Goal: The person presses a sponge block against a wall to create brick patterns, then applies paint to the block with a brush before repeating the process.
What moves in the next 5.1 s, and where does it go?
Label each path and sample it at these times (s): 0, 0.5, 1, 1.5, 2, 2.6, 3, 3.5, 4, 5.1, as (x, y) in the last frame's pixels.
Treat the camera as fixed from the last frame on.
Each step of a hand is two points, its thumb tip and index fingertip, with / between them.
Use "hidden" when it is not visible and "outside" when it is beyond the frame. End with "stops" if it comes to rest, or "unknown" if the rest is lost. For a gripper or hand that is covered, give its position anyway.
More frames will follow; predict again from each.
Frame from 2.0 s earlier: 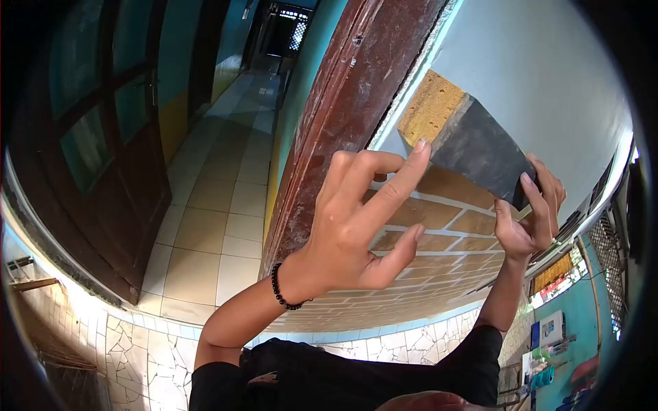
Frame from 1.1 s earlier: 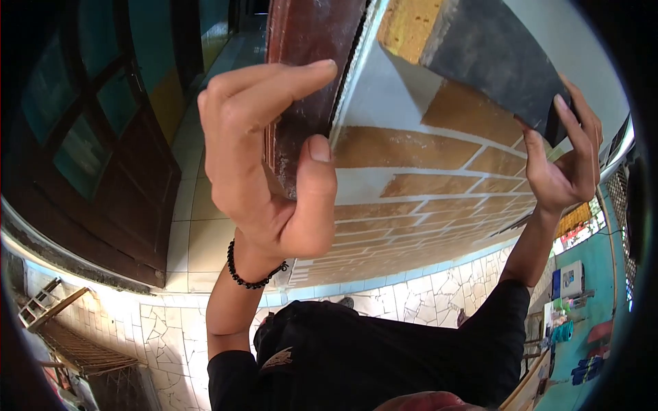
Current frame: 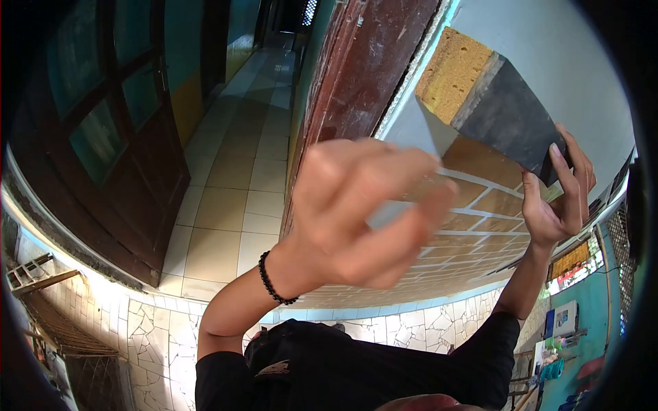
yellow sponge block with black backing: (496, 103) (494, 97) (511, 113) (527, 132) (543, 187) (522, 144) (522, 140) (518, 142) (521, 151) (531, 136)
left hand: (409, 209)/(428, 197) (511, 184)/(530, 153) (494, 163)/(509, 130) (487, 141)/(505, 132) (492, 136)/(526, 141) (490, 144)/(517, 142) (487, 142)/(513, 139) (478, 129)/(509, 128) (477, 126)/(509, 124) (495, 137)/(513, 126)
right hand: (534, 165)/(552, 142) (534, 167)/(554, 145) (531, 170)/(553, 149) (537, 171)/(554, 147) (539, 177)/(559, 153) (537, 175)/(555, 152) (535, 172)/(552, 151) (535, 169)/(553, 146) (537, 169)/(556, 146) (535, 165)/(550, 141)

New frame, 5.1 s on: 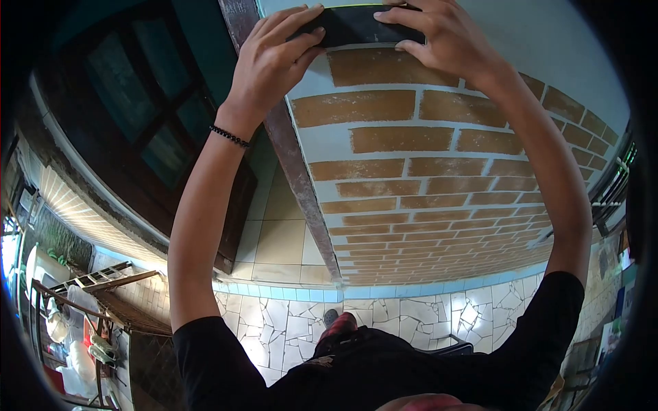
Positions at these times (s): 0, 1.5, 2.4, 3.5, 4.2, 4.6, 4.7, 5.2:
left hand: (320, 47)/(322, 33) (317, 47)/(326, 34) (322, 57)/(334, 35) (316, 44)/(329, 31) (315, 45)/(327, 31) (313, 46)/(326, 30) (304, 49)/(323, 32) (306, 52)/(325, 36)

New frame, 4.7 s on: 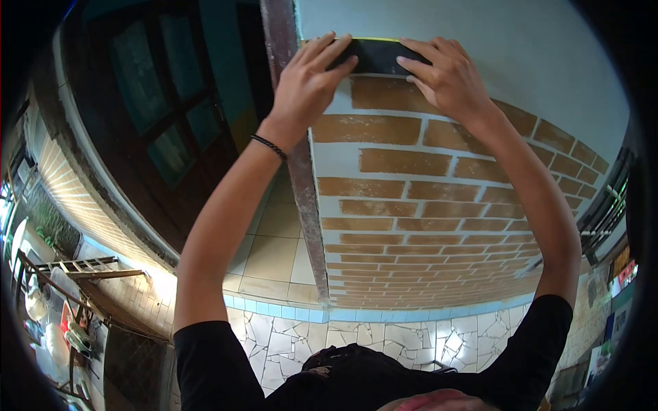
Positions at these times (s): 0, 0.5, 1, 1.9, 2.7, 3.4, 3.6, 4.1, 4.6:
yellow sponge block with black backing: (374, 57) (370, 55) (365, 52) (355, 51) (360, 54) (365, 54) (369, 54) (373, 54) (376, 54)
left hand: (334, 70)/(353, 58) (334, 74)/(354, 62) (339, 84)/(349, 61) (347, 74)/(343, 65) (338, 73)/(342, 61) (342, 67)/(350, 60) stops
right hand: (414, 76)/(404, 60) (407, 73)/(402, 58) (406, 71)/(392, 52) (407, 72)/(381, 52) (417, 75)/(396, 54) (423, 73)/(408, 55) (421, 75)/(407, 58) (424, 74)/(412, 61) (414, 116)/(411, 72)

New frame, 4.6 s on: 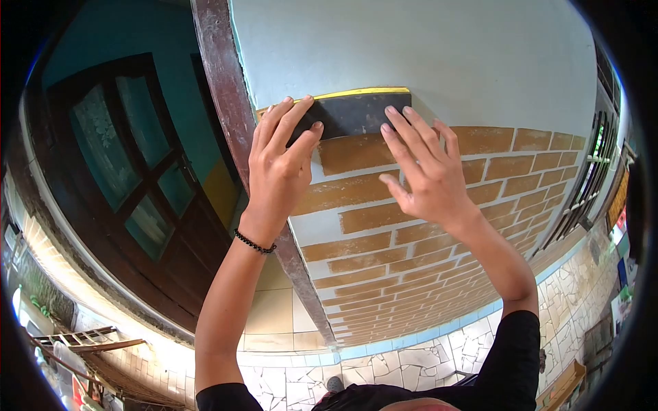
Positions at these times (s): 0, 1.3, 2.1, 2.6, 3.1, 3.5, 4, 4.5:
yellow sponge block with black backing: (341, 114) (331, 115) (354, 118) (442, 193) (443, 294) (406, 209) (332, 130) (333, 124)
left hand: (310, 139)/(317, 130) (328, 170)/(323, 119) (343, 145)/(356, 101) (406, 235)/(410, 198) (443, 308)/(423, 305) (406, 301)/(380, 267) (322, 241)/(302, 202) (314, 229)/(312, 200)
right hand: (392, 175)/(384, 131) (329, 169)/(348, 119) (395, 366)/(400, 358) (408, 374)/(413, 365) (472, 316)/(472, 321) (472, 240)/(483, 218) (422, 154)/(402, 118) (404, 146)/(387, 111)

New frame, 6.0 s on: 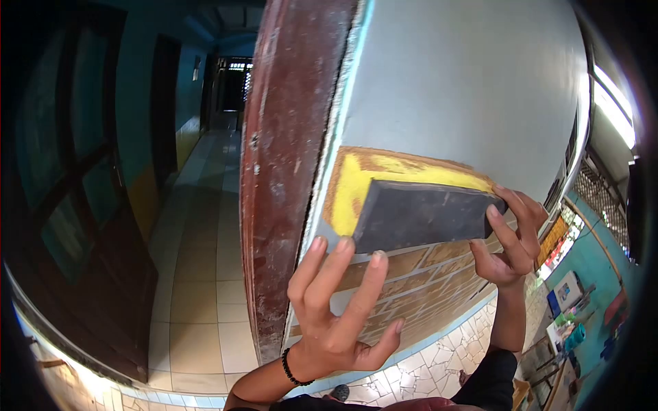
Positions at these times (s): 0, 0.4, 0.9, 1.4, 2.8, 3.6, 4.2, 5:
yellow sponge block with black backing: (416, 206) (414, 210) (411, 209) (408, 205) (398, 184) (403, 187) (418, 188) (416, 184)
left hand: (397, 323)/(374, 257) (393, 317)/(377, 259) (393, 317)/(376, 257) (399, 315)/(403, 257) (408, 269)/(420, 216) (393, 270)/(416, 213) (399, 261)/(402, 201) (386, 267)/(416, 204)
right hand: (476, 237)/(486, 207) (469, 232)/(481, 205) (468, 228)/(478, 203) (468, 226)/(477, 200) (415, 284)/(440, 213) (420, 260)/(456, 190) (429, 255)/(441, 188) (422, 259)/(435, 195)

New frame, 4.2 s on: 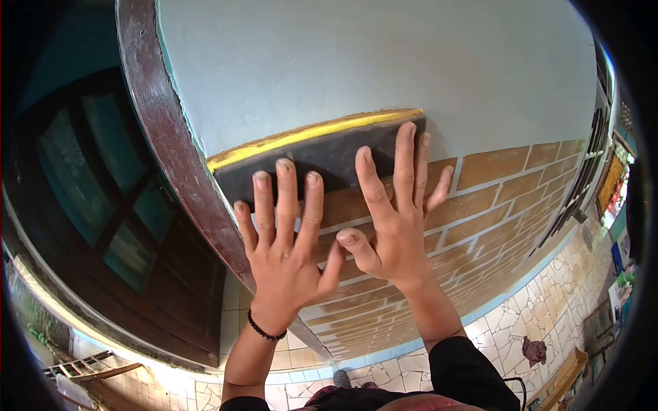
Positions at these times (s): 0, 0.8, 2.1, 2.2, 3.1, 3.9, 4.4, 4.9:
yellow sponge block with black backing: (324, 156) (321, 153) (307, 152) (308, 152) (315, 158) (336, 145) (332, 143) (360, 143)
left hand: (334, 236)/(311, 174) (320, 243)/(328, 174) (321, 251)/(339, 177) (319, 251)/(339, 176) (317, 257)/(341, 184) (322, 256)/(321, 167) (308, 245)/(306, 177) (319, 227)/(333, 170)
right hand: (337, 231)/(355, 148) (346, 234)/(356, 157) (337, 231)/(362, 149) (337, 231)/(361, 149) (340, 242)/(367, 157) (341, 233)/(363, 154) (334, 245)/(363, 160) (344, 242)/(384, 159)

